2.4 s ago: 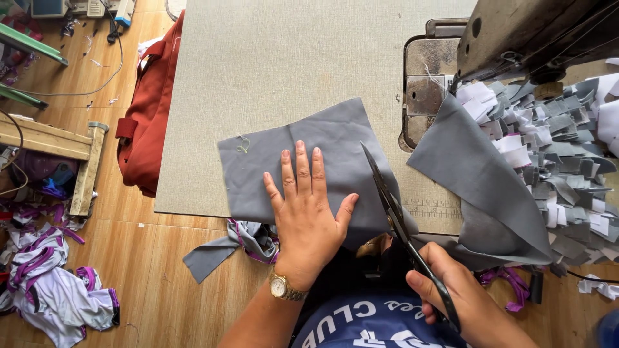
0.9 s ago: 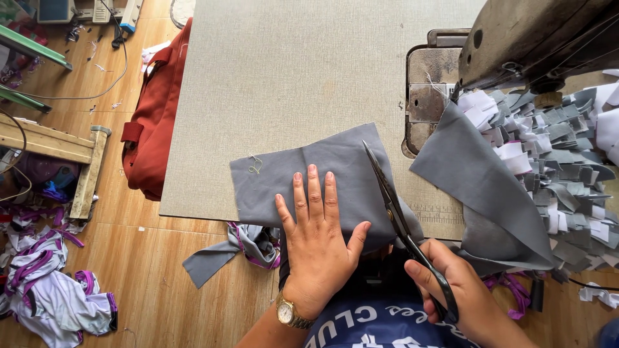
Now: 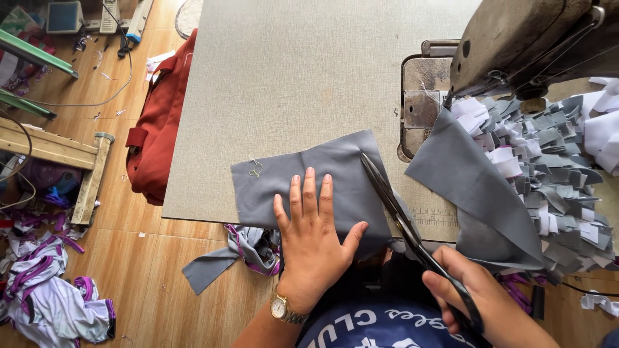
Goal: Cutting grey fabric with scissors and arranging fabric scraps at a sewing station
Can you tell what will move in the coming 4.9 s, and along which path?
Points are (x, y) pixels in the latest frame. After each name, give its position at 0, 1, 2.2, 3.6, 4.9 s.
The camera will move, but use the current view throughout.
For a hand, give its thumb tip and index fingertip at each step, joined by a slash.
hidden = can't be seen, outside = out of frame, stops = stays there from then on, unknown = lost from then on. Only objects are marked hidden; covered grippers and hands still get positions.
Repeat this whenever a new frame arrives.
black scissors: (411, 235) (389, 215) (391, 214) (397, 225) (399, 223)
grey fabric strip: hidden (380, 178) (385, 175) (355, 289) hidden
left hand: (365, 223)/(328, 177) (338, 153)/(338, 146) (335, 163)/(369, 134) outside (325, 253)/(334, 237)
right hand: (423, 273)/(436, 287) (387, 247)/(405, 259) (385, 238)/(408, 250) (403, 271)/(440, 272) (405, 265)/(439, 262)

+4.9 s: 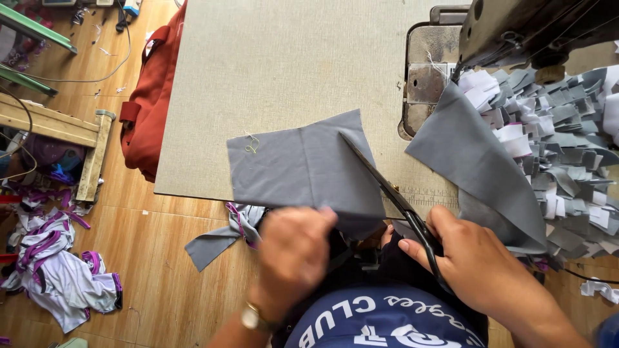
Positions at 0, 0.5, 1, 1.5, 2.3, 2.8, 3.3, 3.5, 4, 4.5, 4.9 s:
black scissors: (400, 203) (400, 205) (396, 201) (394, 203) (415, 173) (420, 177) (417, 187) (415, 189) (419, 183) (453, 214) (447, 219)
large grey fabric piece: (306, 171) (306, 171) (307, 169) (304, 166) (262, 113) (334, 119) (297, 80) (292, 76) (285, 58) (307, 76) (269, 84)
left hand: (320, 231)/(330, 215) (141, 168)/(143, 169) (250, 135)/(248, 134) (350, 254)/(335, 198) (282, 24)/outside (385, 182)/(390, 133) outside outside (318, 157)/(289, 121) (328, 118)/(308, 71) (281, 113)/(238, 87)
right hand: (404, 246)/(440, 244) (403, 245)/(436, 241) (400, 241)/(434, 239) (400, 241)/(432, 241) (421, 220)/(434, 222) (424, 231)/(436, 227) (435, 235)/(437, 239) (431, 238)/(432, 238) (420, 237)/(437, 227) (457, 263)/(463, 266) (457, 269)/(460, 273)

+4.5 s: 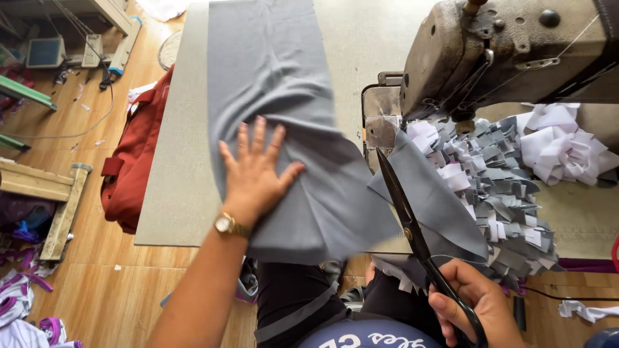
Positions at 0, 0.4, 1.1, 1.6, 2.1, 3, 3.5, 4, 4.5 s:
black scissors: (419, 246) (415, 252) (422, 258) (436, 281) (424, 285) (416, 282) (407, 274) (409, 278) (396, 266)
large grey fabric piece: (280, 130) (247, 139) (239, 134) (251, 139) (252, 142) (252, 147) (258, 150) stops
left hand: (302, 165)/(281, 126) (258, 163)/(218, 142) (253, 162)/(217, 139) (263, 166)/(233, 134) (302, 207)/(278, 164) (308, 213)/(283, 169) (315, 222)/(290, 176) (318, 225)/(293, 178) (320, 227)/(296, 180)
right hand: (427, 294)/(434, 296) (428, 299)/(433, 303) (438, 318)/(440, 318) (467, 347)/(464, 338) outside/(453, 340) (442, 343)/(457, 345) (418, 326)/(433, 327) (424, 333)/(439, 337) (400, 307)/(416, 316)

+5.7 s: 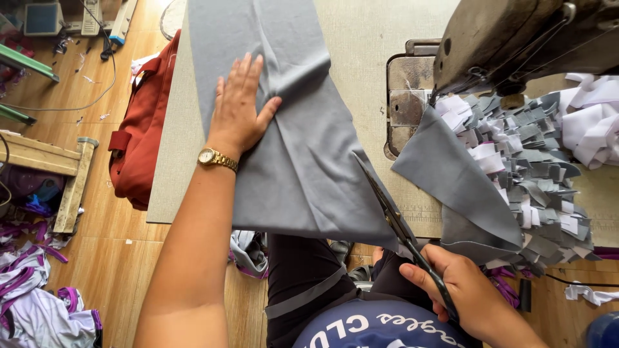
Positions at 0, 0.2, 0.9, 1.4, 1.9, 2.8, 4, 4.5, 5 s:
black scissors: (404, 234) (401, 233) (413, 249) (408, 245) (401, 236) (395, 227) (410, 243) (396, 235) (399, 241)
large grey fabric piece: (280, 121) (274, 120) (270, 116) (266, 114) (268, 122) (267, 123) (270, 118) stops
left hand: (278, 100)/(260, 58) (274, 98)/(238, 67) (255, 66)/(232, 41) (282, 147)/(270, 105) (314, 207)/(287, 153) (318, 214)/(290, 158) (317, 209)/(298, 170) (314, 189)/(290, 143) (319, 205)/(296, 157)
right hand: (404, 269)/(432, 284) (404, 269)/(435, 285) (423, 300)/(451, 307) (418, 295)/(454, 301) (405, 281)/(431, 287) (399, 270)/(422, 280) (417, 289)/(445, 303) (396, 276)/(425, 285) (401, 285)/(424, 295)

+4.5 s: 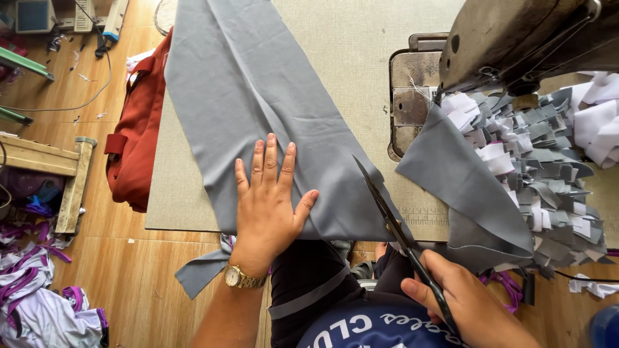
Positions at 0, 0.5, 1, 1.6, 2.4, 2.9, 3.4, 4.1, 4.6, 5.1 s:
black scissors: (401, 238) (405, 244) (400, 241) (394, 233) (402, 234) (389, 214) (383, 206) (385, 199) (383, 188) (385, 187)
left hand: (317, 192)/(291, 145) (322, 208)/(297, 159) (325, 209)/(294, 162) (331, 206)/(297, 158) (330, 198)/(291, 151) (329, 195)/(293, 150) (329, 197)/(293, 150) (346, 216)/(310, 166) (350, 222)/(315, 172) (357, 239)/(320, 185)
right hand: (402, 281)/(431, 290) (407, 289)/(430, 299) (405, 284)/(430, 297) (398, 275)/(411, 288) (406, 274)/(435, 294) (384, 246)/(416, 268) (380, 235)/(404, 256) (379, 226)/(402, 247) (374, 213)/(408, 230) (379, 212)/(415, 234)

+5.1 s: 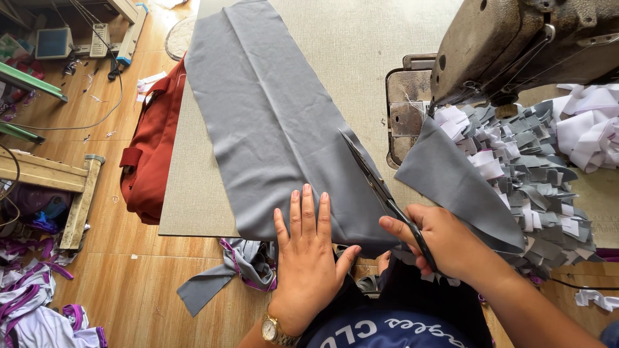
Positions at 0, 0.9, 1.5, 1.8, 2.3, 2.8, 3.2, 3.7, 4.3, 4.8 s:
black scissors: (385, 196) (356, 157) (334, 125) (331, 122) (315, 100) (302, 73) (292, 54) (281, 32) (291, 39) (338, 112)
large grey fabric piece: (278, 126) (274, 131) (274, 131) (275, 131) (267, 125) (260, 115) (260, 105) (256, 93) (264, 107) (300, 150)
grey fabric strip: hidden hidden (341, 135) (341, 135) (341, 135) (341, 135) (341, 135) (341, 135) (341, 135) (367, 167)
left hand: (360, 247)/(324, 195) (376, 233)/(375, 188) (377, 233)/(373, 189) (377, 234)/(379, 186) (376, 235)/(377, 189) (375, 234)/(379, 189) (375, 234)/(379, 188) (374, 238)/(380, 188) (373, 232)/(379, 189) (435, 283)/(423, 275)
right hand: (381, 220)/(415, 240) (347, 173)/(372, 196) (319, 141)/(346, 167) (314, 133)/(348, 156) (298, 108)/(323, 128) (285, 79)/(313, 99) (276, 61)/(302, 80) (265, 38)/(291, 55) (274, 49)/(308, 60) (337, 133)/(365, 133)

